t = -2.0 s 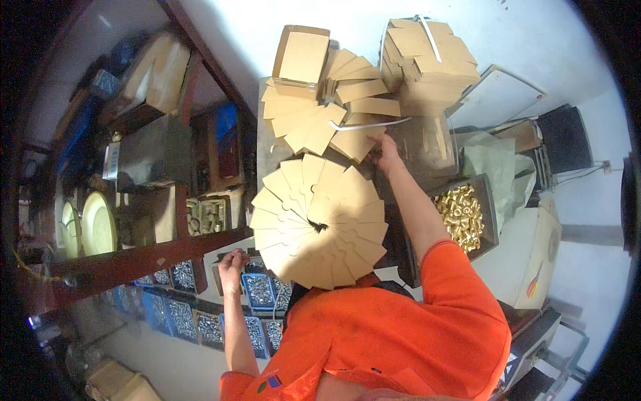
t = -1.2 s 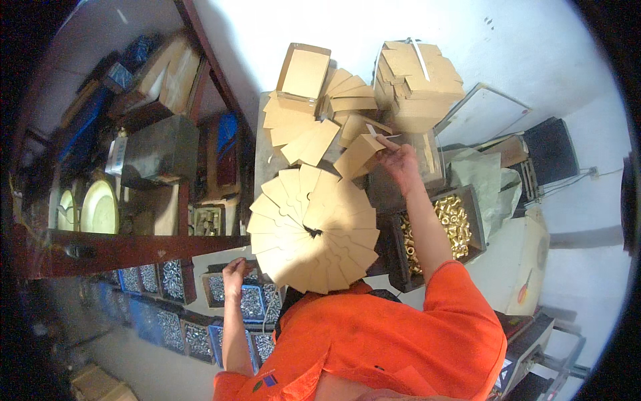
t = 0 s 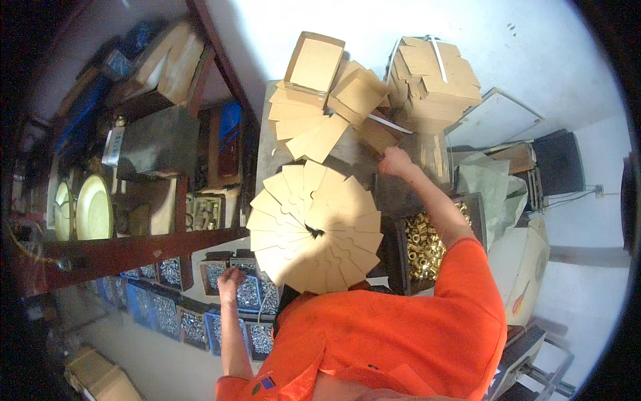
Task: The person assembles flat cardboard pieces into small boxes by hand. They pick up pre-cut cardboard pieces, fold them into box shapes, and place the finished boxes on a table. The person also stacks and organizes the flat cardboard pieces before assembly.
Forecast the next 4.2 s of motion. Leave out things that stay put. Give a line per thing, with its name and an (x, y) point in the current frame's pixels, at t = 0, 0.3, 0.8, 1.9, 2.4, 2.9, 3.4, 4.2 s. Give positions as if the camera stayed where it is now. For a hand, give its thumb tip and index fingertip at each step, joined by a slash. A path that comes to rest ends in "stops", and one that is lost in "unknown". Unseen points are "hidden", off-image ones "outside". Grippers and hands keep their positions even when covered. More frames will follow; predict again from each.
small brown cardboard box: (378, 135) (378, 135) (367, 149) (367, 149) (367, 149) hidden hidden hidden
left hand: (235, 269)/(238, 267) (238, 261)/(240, 259) (254, 273)/(265, 273) (256, 256)/(265, 256) (265, 323)/(274, 311) (326, 378)/(321, 371) outside outside
right hand: (379, 163)/(384, 157) (375, 163)/(381, 155) (386, 272)/(380, 265) (359, 290)/(349, 284) (313, 309)/(307, 311) outside outside (232, 398)/(234, 397)

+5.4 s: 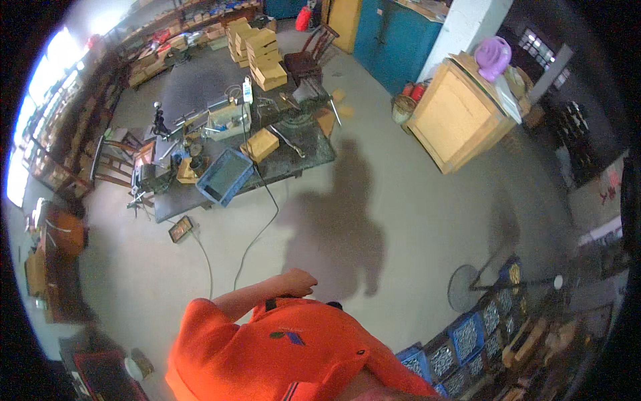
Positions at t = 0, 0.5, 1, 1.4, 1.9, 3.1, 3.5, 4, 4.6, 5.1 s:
dark red wooden chair: (307, 59) (307, 59) (307, 59) (307, 59) (307, 59) (304, 60) (303, 56) (331, 54) (316, 57) (316, 57)
left hand: (309, 292)/(311, 285) (364, 193)/(361, 192) (382, 127)/(377, 129) (373, 103)/(369, 105) (345, 57)/(342, 58) (371, 58)/(369, 63) (361, 45)/(359, 49) (355, 44)/(354, 49) (352, 50)/(351, 54) (355, 64)/(355, 66)
right hand: (379, 341)/(377, 342) (425, 232)/(422, 234) (438, 168)/(440, 172) (403, 100)/(402, 102) (392, 85)/(394, 86) (325, 38)/(323, 41) (315, 21)/(316, 23) (350, 24)/(351, 26) (328, 26)/(327, 28) (301, 60)/(302, 61)

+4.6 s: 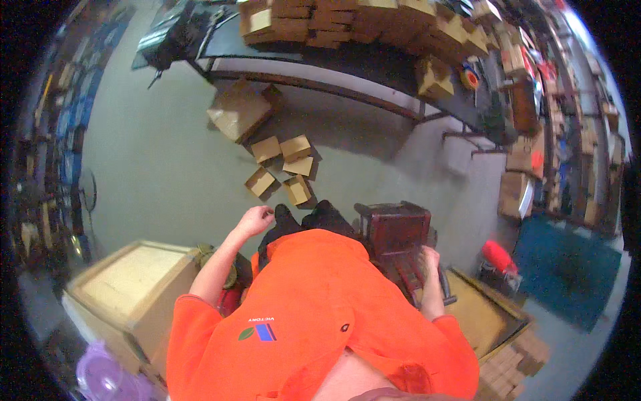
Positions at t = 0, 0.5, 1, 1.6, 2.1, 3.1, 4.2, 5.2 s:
small folded cardboard box: (297, 189) (297, 189) (297, 189) (289, 189) (262, 175) (247, 118) (245, 124) (250, 121)
small folded cardboard box: (295, 148) (295, 148) (295, 148) (291, 162) (281, 136) (245, 95) (249, 102) (252, 108)
left hand: (273, 216)/(271, 212) (274, 220)/(275, 221) (303, 209)/(307, 211) (300, 196)/(301, 199) (266, 190)/(261, 193) (261, 120)/(250, 121) (249, 117)/(248, 122) (243, 111)/(240, 117)
right hand: (424, 249)/(422, 246) (343, 131)/(341, 133) (306, 130)/(307, 131) (304, 154)/(302, 159) (295, 127)/(286, 130) (259, 104)/(251, 100) (257, 107)/(252, 110) (280, 125)/(278, 126)

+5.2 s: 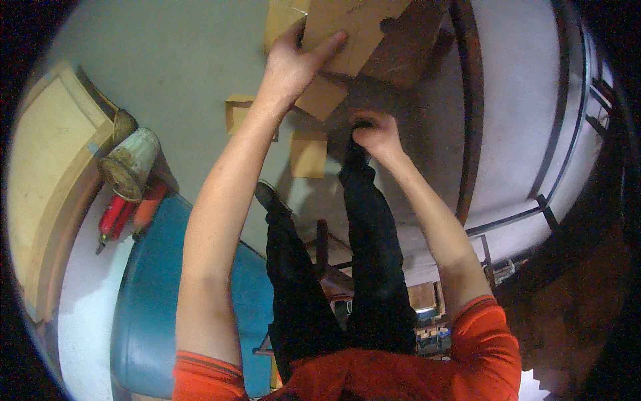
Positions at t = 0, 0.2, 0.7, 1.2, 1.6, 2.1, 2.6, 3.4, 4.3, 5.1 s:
small folded cardboard box: (330, 35) (361, 45) (361, 45) (361, 45) (355, 20) (326, 21) (391, 22) (391, 22) (359, 27) (357, 45)
small folded cardboard box: (366, 35) (403, 38) (403, 38) (403, 38) (396, 28) (364, 26) (426, 28) (426, 28) (390, 41) (387, 56)
small folded cardboard box: (322, 97) (322, 97) (317, 116) (472, 79) (432, 40) (399, 28) (466, 24) (466, 24) (415, 53) (413, 68)
small folded cardboard box: (309, 154) (309, 154) (309, 154) (309, 154) (309, 154) (309, 154) (309, 154) (334, 187) (485, 133) (471, 110)
left hand: (339, 34)/(317, 25) (266, 52)/(272, 49) (305, 123)/(305, 125) (355, 28)/(314, 7) (400, 40)/(374, 17) (366, 34)/(338, 15) (281, 156)/(281, 155) (320, 189)/(314, 179) (409, 80)/(381, 46) (421, 91)/(394, 62)
right hand: (355, 131)/(352, 121) (342, 89)/(339, 82) (337, 123)/(327, 128) (481, 143)/(461, 99) (452, 68)/(431, 42) (391, 47)/(388, 39) (351, 160)/(350, 147) (357, 201)/(352, 198) (455, 197)/(458, 173) (448, 148)/(430, 127)

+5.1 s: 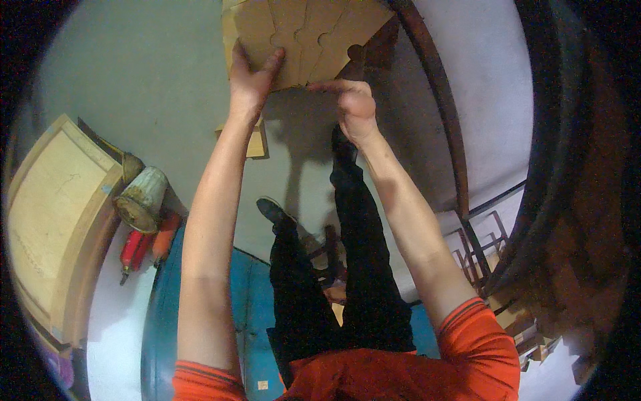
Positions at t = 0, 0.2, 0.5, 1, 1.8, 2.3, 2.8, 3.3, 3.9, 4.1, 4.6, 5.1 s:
small folded cardboard box: (257, 42) (258, 48) (261, 44) (271, 46) (316, 65) (305, 48) (299, 26) (306, 41) (320, 38) stops
small folded cardboard box: (288, 40) (290, 45) (293, 41) (306, 45) (361, 56) (348, 45) (338, 34) (343, 41) (339, 37) stops
small folded cardboard box: (319, 40) (320, 43) (323, 43) (338, 46) (392, 51) (378, 43) (361, 40) (370, 42) (376, 25) stops
small folded cardboard box: (356, 42) (358, 46) (357, 44) (369, 41) (413, 42) (403, 37) (407, 48) (401, 42) (386, 23) stops
small folded cardboard box: (250, 139) (250, 139) (250, 139) (250, 139) (250, 139) (250, 139) (250, 139) (250, 139) (250, 139) (250, 139) (277, 144) (391, 139)
left hand: (282, 52)/(253, 40) (287, 53)/(257, 41) (292, 53)/(254, 39) (301, 54)/(263, 41) (255, 152)/(248, 152) (272, 38)/(266, 33) (342, 28)/(317, 20) (323, 31)/(297, 24) (257, 63)/(250, 58) (254, 148)/(257, 153) (273, 163)/(266, 162) (380, 177)/(384, 157)
right hand: (335, 99)/(314, 85) (351, 98)/(331, 87) (335, 87)/(323, 84) (343, 39)/(323, 37) (379, 97)/(375, 81) (374, 104)/(378, 96) (412, 102)/(402, 71) (401, 98)/(393, 90) (407, 68)/(389, 61) (358, 178)/(341, 168) (323, 205)/(310, 188) (389, 183)/(380, 155)

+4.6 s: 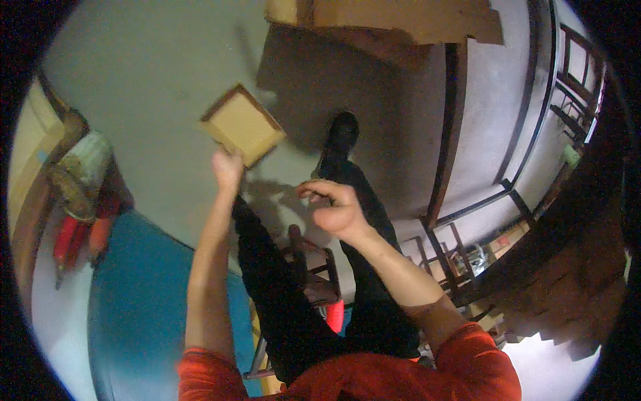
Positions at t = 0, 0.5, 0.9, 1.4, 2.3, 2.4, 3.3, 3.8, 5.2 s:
small folded cardboard box: (339, 12) (339, 12) outside outside outside outside (147, 202) hidden (545, 310)
small folded cardboard box: (379, 14) (379, 14) outside outside outside outside (207, 98) hidden hidden
small folded cardboard box: (421, 20) (421, 20) outside outside outside outside (300, 43) hidden hidden
small folded cardboard box: (461, 22) (461, 22) (435, 9) outside (402, 2) (408, 1) (503, 101) hidden hidden
small folded cardboard box: (241, 125) (479, 169) (506, 74) (504, 54) (470, 46) (474, 47) (578, 188) hidden hidden
left hand: (238, 148)/(227, 146) (406, 187)/(419, 162) outside outside outside outside unknown
right hand: (316, 214)/(299, 189) (426, 198)/(422, 160) (474, 79)/(467, 65) (489, 65)/(474, 40) (456, 66)/(451, 58) (462, 69)/(458, 61) (438, 331)/(460, 235) unknown

